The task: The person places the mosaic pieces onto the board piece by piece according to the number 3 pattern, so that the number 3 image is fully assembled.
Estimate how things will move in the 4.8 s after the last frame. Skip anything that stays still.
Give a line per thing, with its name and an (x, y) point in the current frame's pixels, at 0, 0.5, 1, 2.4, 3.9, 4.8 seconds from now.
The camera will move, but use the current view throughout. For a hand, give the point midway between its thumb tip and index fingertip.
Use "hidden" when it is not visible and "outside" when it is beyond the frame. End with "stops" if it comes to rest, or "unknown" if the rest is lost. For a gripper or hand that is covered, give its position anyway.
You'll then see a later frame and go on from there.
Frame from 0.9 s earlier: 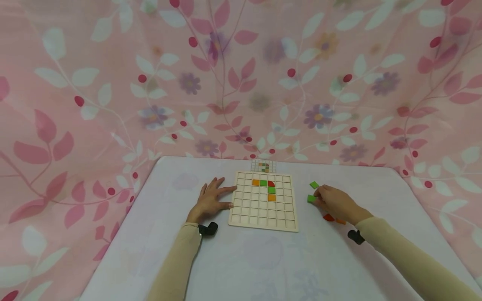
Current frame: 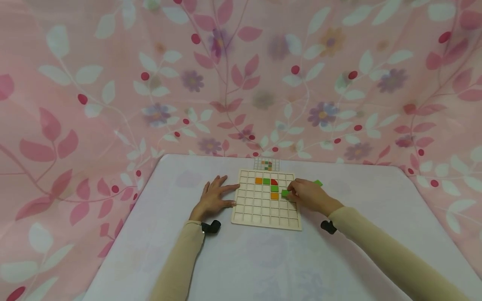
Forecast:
green square mosaic tile: (285, 193) (273, 194) (267, 195) stops
right hand: (288, 197) (275, 197) (268, 198) (267, 198) (306, 195) (332, 211)

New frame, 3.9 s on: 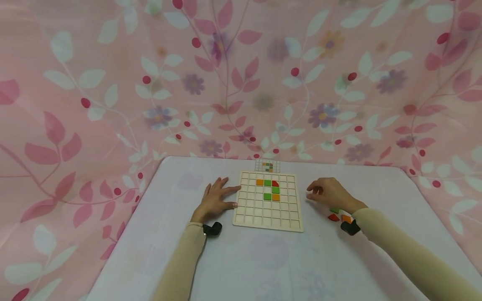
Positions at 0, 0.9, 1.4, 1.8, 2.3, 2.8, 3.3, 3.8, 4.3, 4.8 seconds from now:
green square mosaic tile: (334, 211) (335, 209) (336, 209) (335, 208) (325, 207) (317, 205) (304, 203) (295, 198) (281, 202) (275, 204)
right hand: (307, 196) (334, 212) (337, 214) (337, 213) (327, 212) (319, 209) (306, 205) (298, 200) (283, 204) (277, 208)

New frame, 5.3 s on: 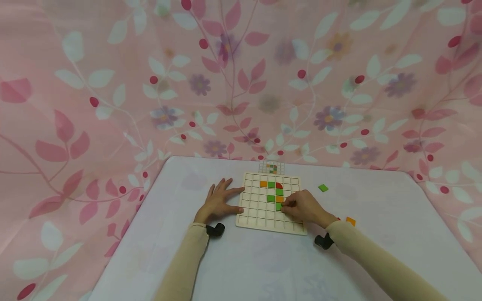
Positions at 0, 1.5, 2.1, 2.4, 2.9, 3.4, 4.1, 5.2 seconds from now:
green square mosaic tile: (323, 188) (323, 188) (323, 188) (323, 188) (323, 188) (321, 193) (323, 207) (323, 207)
red quarter-circle mosaic tile: (338, 221) (338, 221) (338, 221) (338, 221) (338, 221) (338, 221) hidden (310, 213)
right hand: (280, 210) (287, 205) (323, 195) (326, 193) (324, 192) (324, 197) (331, 221) (308, 217)

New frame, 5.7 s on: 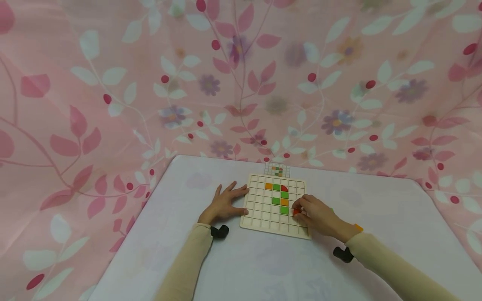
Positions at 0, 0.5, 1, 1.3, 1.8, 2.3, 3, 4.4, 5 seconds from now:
red quarter-circle mosaic tile: (297, 212) (286, 215) (283, 217) stops
right hand: (294, 216) (282, 219) (280, 220) (280, 220) (279, 221) (283, 218) (286, 220) (333, 216) (331, 214)

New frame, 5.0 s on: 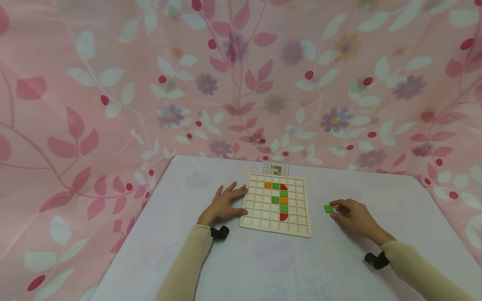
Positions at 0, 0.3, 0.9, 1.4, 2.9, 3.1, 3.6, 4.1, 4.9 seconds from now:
green square mosaic tile: (329, 209) (328, 209) (324, 209) (310, 208) (277, 218) stops
right hand: (330, 212) (330, 211) (326, 211) (313, 211) (277, 223) stops

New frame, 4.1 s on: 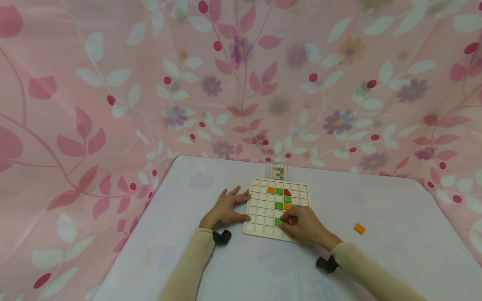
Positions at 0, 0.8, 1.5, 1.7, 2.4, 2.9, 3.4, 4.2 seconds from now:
right hand: (278, 226) (279, 227) (278, 226) (278, 226) (291, 220) (336, 216) (369, 228) (357, 229)

